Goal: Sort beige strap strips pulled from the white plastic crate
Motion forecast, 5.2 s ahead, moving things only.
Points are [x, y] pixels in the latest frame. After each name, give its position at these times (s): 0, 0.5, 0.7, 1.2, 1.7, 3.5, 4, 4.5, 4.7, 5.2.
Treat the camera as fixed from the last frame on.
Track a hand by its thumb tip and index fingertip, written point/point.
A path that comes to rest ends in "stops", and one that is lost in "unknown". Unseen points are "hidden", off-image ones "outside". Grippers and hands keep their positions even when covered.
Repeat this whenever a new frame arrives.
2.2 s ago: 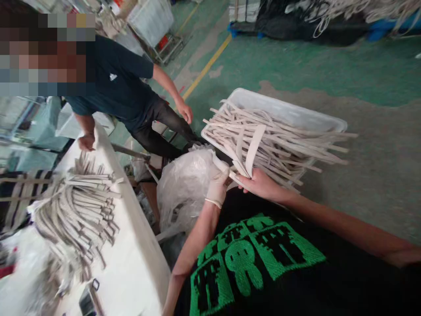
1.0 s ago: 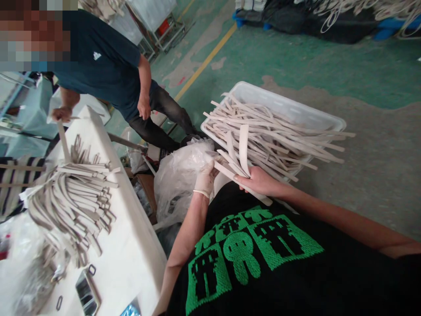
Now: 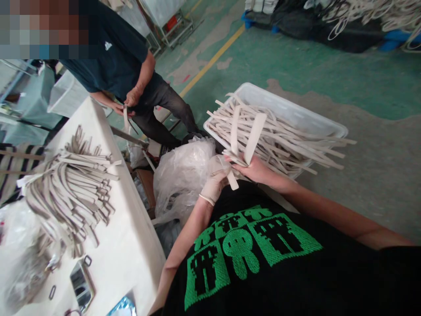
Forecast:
bunch of beige straps: [242, 158] [258, 151] [283, 149] [271, 167] [247, 136] [270, 90] [296, 61] [303, 51] [347, 17] [215, 163]
left hand: [230, 168]/[233, 168] [223, 160]/[242, 169] [217, 157]/[233, 157] [181, 147]/[185, 144] [229, 168]/[241, 172] [251, 149]/[253, 145] [217, 181]/[213, 174] [214, 184]/[210, 177] [214, 184]/[211, 178] [204, 172]/[213, 165]
right hand: [230, 165]/[229, 164] [239, 166]/[239, 164] [256, 176]/[258, 176] [255, 185]/[258, 187] [230, 147]/[235, 145] [256, 111]/[262, 114] [298, 63]/[291, 64] [290, 73]/[285, 73] [308, 62]/[295, 87] [211, 173]/[217, 183]

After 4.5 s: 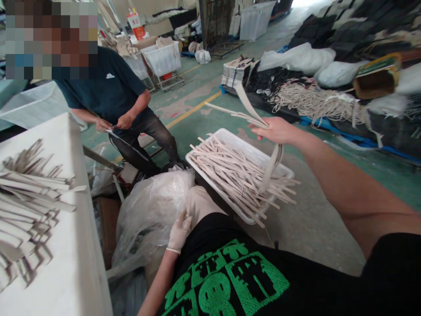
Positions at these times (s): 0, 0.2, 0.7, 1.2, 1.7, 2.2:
bunch of beige straps: [257, 120] [275, 114] [194, 194] [186, 206] [190, 205] [209, 186]
left hand: [191, 217]/[186, 209] [191, 217]/[187, 210] [183, 202]/[192, 196] [173, 201]/[184, 199] [178, 200]/[182, 202] [175, 202]/[178, 204]
right hand: [251, 131]/[248, 130] [259, 130]/[254, 142] [191, 204]/[195, 215] [182, 216]/[182, 226] [187, 217]/[192, 222] [198, 191]/[200, 194]

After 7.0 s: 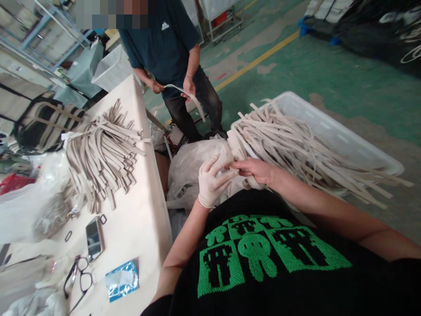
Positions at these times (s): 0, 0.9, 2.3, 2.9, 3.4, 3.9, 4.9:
bunch of beige straps: [238, 156] [249, 153] [258, 163] [268, 164] [247, 170] [244, 167] [273, 159]
clear plastic sleeve: [232, 167] [220, 172] [236, 143] [255, 148] [238, 155] [244, 144] [251, 172]
left hand: [233, 177]/[233, 174] [219, 164]/[223, 168] [247, 149]/[248, 153] [265, 153]/[264, 157] [250, 156]/[249, 157] [246, 158]/[247, 160] [251, 166]/[252, 171]
right hand: [227, 165]/[227, 167] [235, 163]/[237, 169] [251, 174]/[252, 182] [258, 177]/[257, 182] [250, 179]/[249, 182] [246, 179]/[246, 181] [258, 162]/[251, 160]

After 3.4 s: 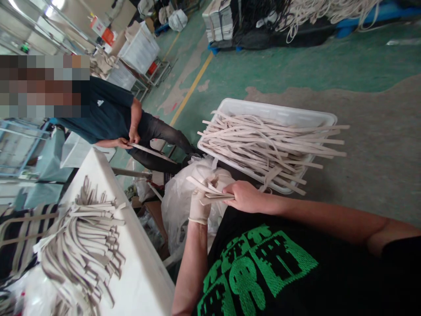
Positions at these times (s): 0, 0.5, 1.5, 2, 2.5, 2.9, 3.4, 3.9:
bunch of beige straps: [216, 191] [212, 189] [228, 173] [236, 167] [273, 190] [229, 160] [243, 141] [276, 112]
clear plastic sleeve: [201, 183] [201, 171] [216, 195] [221, 180] [223, 184] [227, 188] [234, 169] [245, 160]
left hand: [209, 180]/[212, 178] [208, 183]/[212, 182] [212, 191]/[218, 192] [214, 178]/[235, 185] unknown
right hand: [223, 198]/[225, 200] [220, 199]/[222, 200] [219, 181]/[214, 181] [222, 181]/[223, 183] [270, 210]/[275, 206] [218, 172]/[220, 170] [225, 159]/[228, 157] [243, 137]/[246, 138]

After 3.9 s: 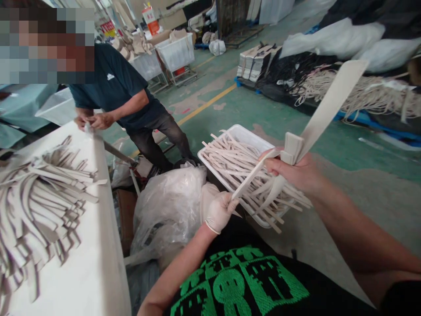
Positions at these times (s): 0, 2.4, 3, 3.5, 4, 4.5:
bunch of beige straps: [292, 151] [223, 202] [208, 194] [185, 201] [195, 179] [195, 177]
clear plastic sleeve: hidden hidden [153, 215] [187, 227] [181, 205] [196, 203]
right hand: [262, 160]/[262, 162] [219, 213]/[220, 215] [201, 211]/[201, 212] [174, 212]/[184, 217] [186, 193]/[188, 197] [188, 193]/[191, 194]

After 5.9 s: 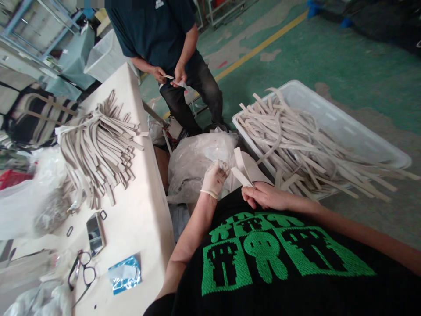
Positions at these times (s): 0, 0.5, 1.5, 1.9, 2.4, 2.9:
clear plastic sleeve: [223, 165] [221, 159] [217, 156] [219, 160] stops

